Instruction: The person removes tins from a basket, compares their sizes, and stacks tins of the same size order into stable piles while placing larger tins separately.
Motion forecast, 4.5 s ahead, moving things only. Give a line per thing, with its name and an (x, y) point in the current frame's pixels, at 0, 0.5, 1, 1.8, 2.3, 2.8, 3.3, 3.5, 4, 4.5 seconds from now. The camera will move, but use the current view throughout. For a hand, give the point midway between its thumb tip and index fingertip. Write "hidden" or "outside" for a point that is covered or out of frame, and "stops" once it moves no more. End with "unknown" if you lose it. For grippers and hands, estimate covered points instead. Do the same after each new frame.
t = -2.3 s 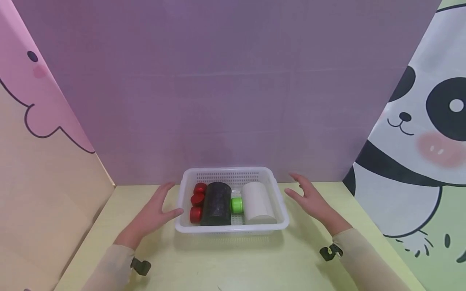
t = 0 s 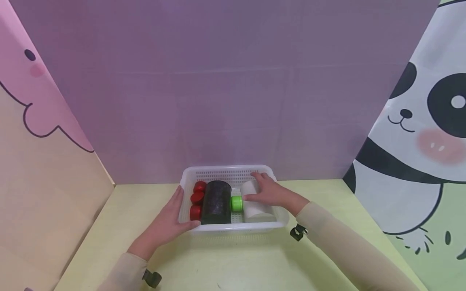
large white tin: (256, 202) (256, 202) (256, 201) (256, 201) (253, 199) (251, 200) (251, 200) (251, 200) (253, 196) (254, 188)

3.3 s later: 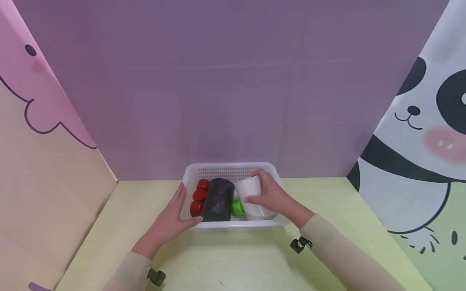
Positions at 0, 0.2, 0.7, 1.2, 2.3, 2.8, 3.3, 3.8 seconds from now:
large white tin: (254, 198) (254, 198) (256, 193) (257, 186) (266, 172) (277, 164) (287, 161) (294, 160)
right hand: (256, 186) (256, 186) (261, 179) (264, 175) (276, 163) (288, 155) (298, 152) (306, 151)

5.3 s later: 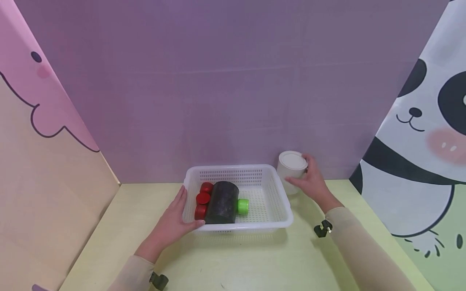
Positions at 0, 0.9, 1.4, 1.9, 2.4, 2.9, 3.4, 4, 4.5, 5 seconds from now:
right hand: (301, 166) (299, 171) (300, 171) (300, 170) (302, 167) (293, 166) (267, 181) (255, 195) (253, 200) (252, 201)

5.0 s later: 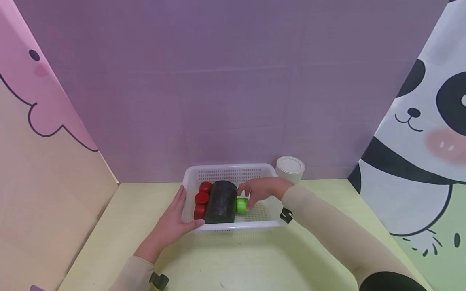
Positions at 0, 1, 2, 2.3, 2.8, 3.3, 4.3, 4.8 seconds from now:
small green tin: (242, 206) (242, 207) (242, 205) (242, 200) (245, 191) (250, 192) (276, 180) (291, 181)
right hand: (251, 201) (251, 203) (252, 205) (253, 201) (255, 191) (258, 190) (281, 177) (297, 176)

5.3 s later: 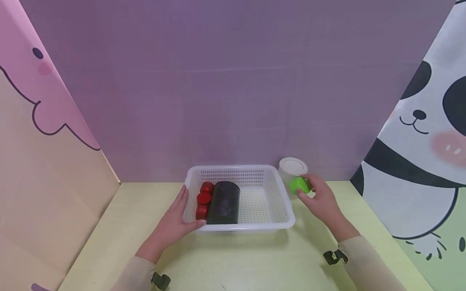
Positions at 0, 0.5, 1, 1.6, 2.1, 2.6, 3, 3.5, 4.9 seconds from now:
small green tin: (300, 187) (302, 192) (302, 196) (301, 199) (299, 201) (298, 201) (298, 201) (297, 206) (297, 206)
right hand: (305, 183) (307, 189) (307, 192) (305, 195) (304, 198) (302, 199) (304, 199) (307, 194) (272, 181)

